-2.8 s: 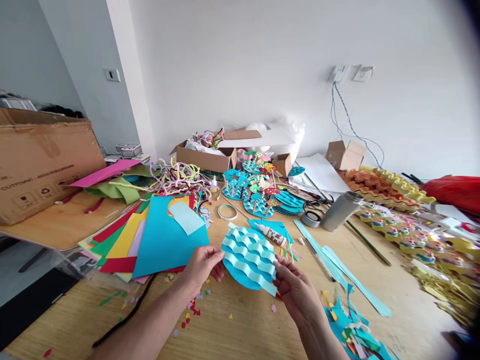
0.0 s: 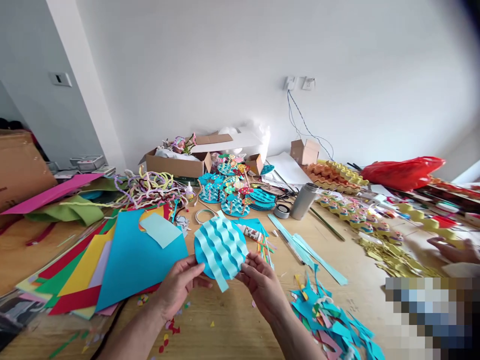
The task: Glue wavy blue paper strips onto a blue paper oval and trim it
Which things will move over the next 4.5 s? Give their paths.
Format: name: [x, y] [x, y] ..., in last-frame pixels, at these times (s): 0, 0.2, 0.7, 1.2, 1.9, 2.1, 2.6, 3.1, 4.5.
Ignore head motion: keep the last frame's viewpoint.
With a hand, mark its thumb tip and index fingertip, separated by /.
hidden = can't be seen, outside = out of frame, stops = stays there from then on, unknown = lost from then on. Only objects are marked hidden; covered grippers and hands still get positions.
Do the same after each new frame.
cardboard-backed blue oval with wavy strips: [221, 250] [209, 235] [209, 238] [222, 254] [227, 263] [227, 261] [222, 267] [221, 265] [217, 241]
red-handled scissors: hidden [255, 273] [254, 264] [266, 254] [268, 258] [266, 258] [262, 261] [261, 261] [275, 256]
left hand: [208, 264]/[215, 260] [197, 253]/[198, 252] [198, 250]/[200, 250] [201, 253]/[201, 257] [201, 254]/[206, 261] [198, 254]/[209, 251] [200, 255]/[208, 250] [201, 254]/[206, 249] [198, 261]/[204, 245]
right hand: [246, 261]/[246, 254] [257, 251]/[260, 252] [257, 267]/[262, 272] [260, 249]/[256, 261] [255, 256]/[258, 262] [255, 255]/[257, 261] [249, 259]/[251, 265] [250, 259]/[251, 261] [269, 247]/[266, 251]

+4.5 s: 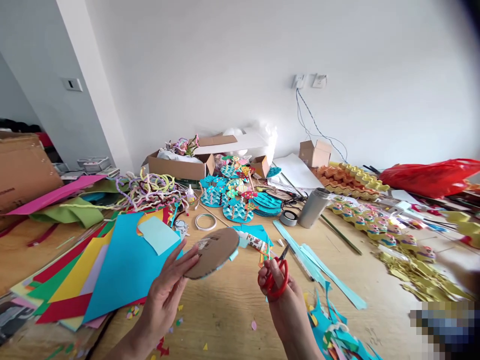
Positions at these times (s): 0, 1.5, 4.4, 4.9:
cardboard-backed blue oval with wavy strips: [212, 253] [236, 273] [216, 257] [207, 253]
red-handled scissors: [277, 273] [282, 270] [252, 294] [230, 302]
left hand: [190, 275]/[197, 257] [197, 273]/[200, 269] [209, 285]/[204, 288] [206, 284]/[199, 285]
right hand: [270, 262]/[267, 265] [269, 266]/[271, 264] [233, 286]/[239, 288] [220, 293]/[219, 299]

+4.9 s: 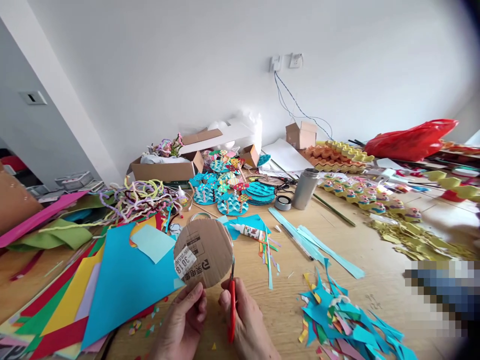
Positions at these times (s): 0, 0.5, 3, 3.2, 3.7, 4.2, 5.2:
red-handled scissors: [233, 298] [233, 300] [236, 297] [237, 297] [239, 297] [241, 293] [242, 289]
right hand: [221, 291]/[221, 297] [222, 289]/[219, 298] [228, 284]/[224, 303] [228, 283]/[225, 304] [231, 281]/[226, 300] [233, 277]/[229, 296] [232, 275]/[232, 293]

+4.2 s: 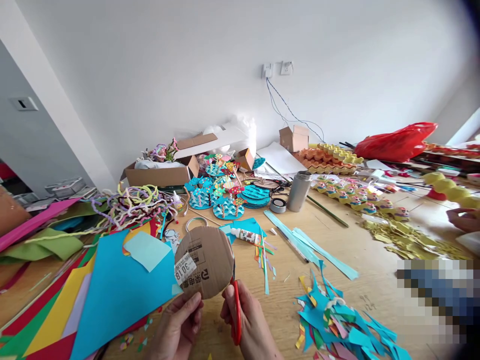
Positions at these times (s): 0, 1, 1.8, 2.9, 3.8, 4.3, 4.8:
red-handled scissors: [236, 300] [237, 295] [238, 296] [243, 292] stops
right hand: [228, 283]/[224, 303] [227, 281]/[227, 300] [228, 282]/[227, 302] [234, 276]/[234, 296] [231, 277]/[229, 298] stops

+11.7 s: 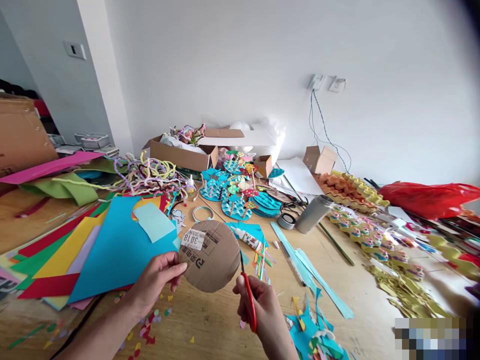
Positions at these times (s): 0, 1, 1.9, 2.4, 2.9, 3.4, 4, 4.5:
cardboard-backed blue oval with wavy strips: [210, 256] [210, 256] [221, 278] [215, 269] [226, 260] [223, 261] [203, 265] [203, 267]
red-handled scissors: [247, 291] [248, 291] [267, 283] [259, 293] [268, 283] [257, 285] [247, 290] [245, 297]
left hand: [190, 263]/[185, 272] [190, 261]/[183, 271] [197, 277]/[188, 285] [190, 260]/[189, 262] [189, 258]/[190, 265] [190, 266]/[190, 266] [184, 253]/[181, 259] [181, 252]/[178, 256]
right hand: [236, 273]/[237, 296] [238, 273]/[235, 298] [252, 273]/[254, 272] [245, 285]/[247, 283] [255, 270]/[255, 273] [246, 271]/[247, 280] [232, 280]/[236, 283] [229, 285]/[237, 297]

